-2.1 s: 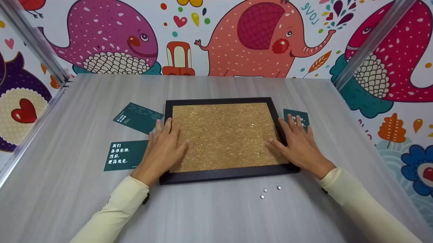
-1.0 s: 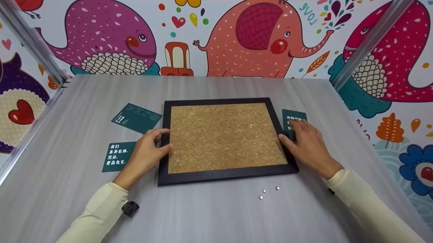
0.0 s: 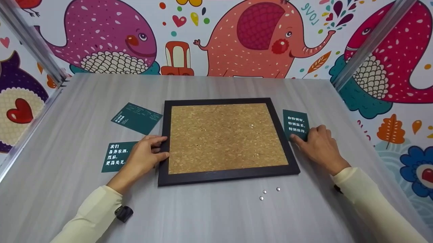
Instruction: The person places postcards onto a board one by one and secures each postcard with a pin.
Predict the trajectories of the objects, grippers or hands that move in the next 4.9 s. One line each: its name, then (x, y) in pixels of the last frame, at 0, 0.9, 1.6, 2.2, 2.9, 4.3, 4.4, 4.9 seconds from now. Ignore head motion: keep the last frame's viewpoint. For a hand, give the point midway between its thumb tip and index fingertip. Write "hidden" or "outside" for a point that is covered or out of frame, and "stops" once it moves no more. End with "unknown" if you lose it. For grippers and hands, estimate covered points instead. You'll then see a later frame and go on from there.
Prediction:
green postcard with three lines of white text: (297, 125) (297, 125) (298, 126) (298, 120) (273, 119) (232, 121) (231, 121) (226, 121)
right hand: (301, 139) (303, 142) (313, 136) (311, 131) (286, 131) (246, 134) (244, 134) (240, 132)

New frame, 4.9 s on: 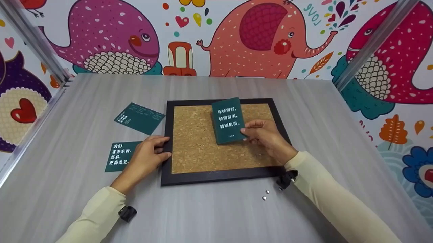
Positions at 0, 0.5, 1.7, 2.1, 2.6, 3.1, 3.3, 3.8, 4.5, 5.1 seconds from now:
green postcard with three lines of white text: (229, 121) (222, 119) (200, 123) (196, 122) (194, 124) stops
right hand: (242, 132) (235, 131) (213, 134) (207, 134) (206, 137) (203, 137) (203, 137) (202, 136) (212, 139) (223, 140)

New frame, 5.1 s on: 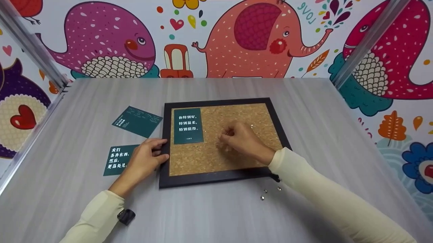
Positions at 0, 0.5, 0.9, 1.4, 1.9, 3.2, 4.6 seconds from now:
silver thumbtack: (262, 198) (262, 198) (262, 198) (262, 198) (262, 198) (261, 199) (254, 193)
right hand: (220, 141) (227, 144) (236, 147) (243, 161) (250, 175) (260, 204) (253, 198)

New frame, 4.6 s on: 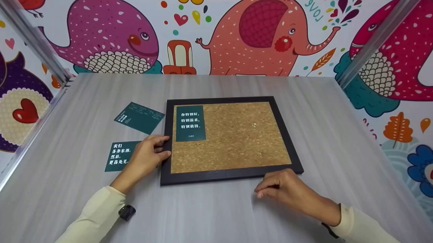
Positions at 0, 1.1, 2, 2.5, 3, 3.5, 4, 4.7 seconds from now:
silver thumbtack: (256, 192) (258, 191) (254, 180) (242, 147) (234, 128) (227, 120) (220, 114) (216, 111)
left hand: (169, 148) (180, 137) stops
right hand: (255, 198) (258, 197) (253, 186) (244, 153) (235, 132) (229, 124) (221, 119) (217, 116)

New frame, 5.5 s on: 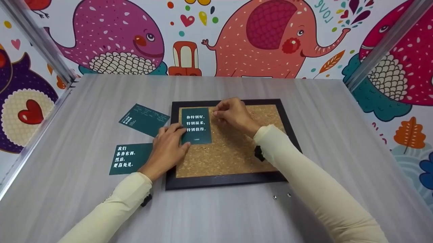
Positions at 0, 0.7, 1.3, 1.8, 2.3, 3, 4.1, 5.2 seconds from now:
silver thumbtack: (214, 112) (211, 109) (207, 108) stops
right hand: (214, 116) (212, 114) (208, 110) (206, 110) stops

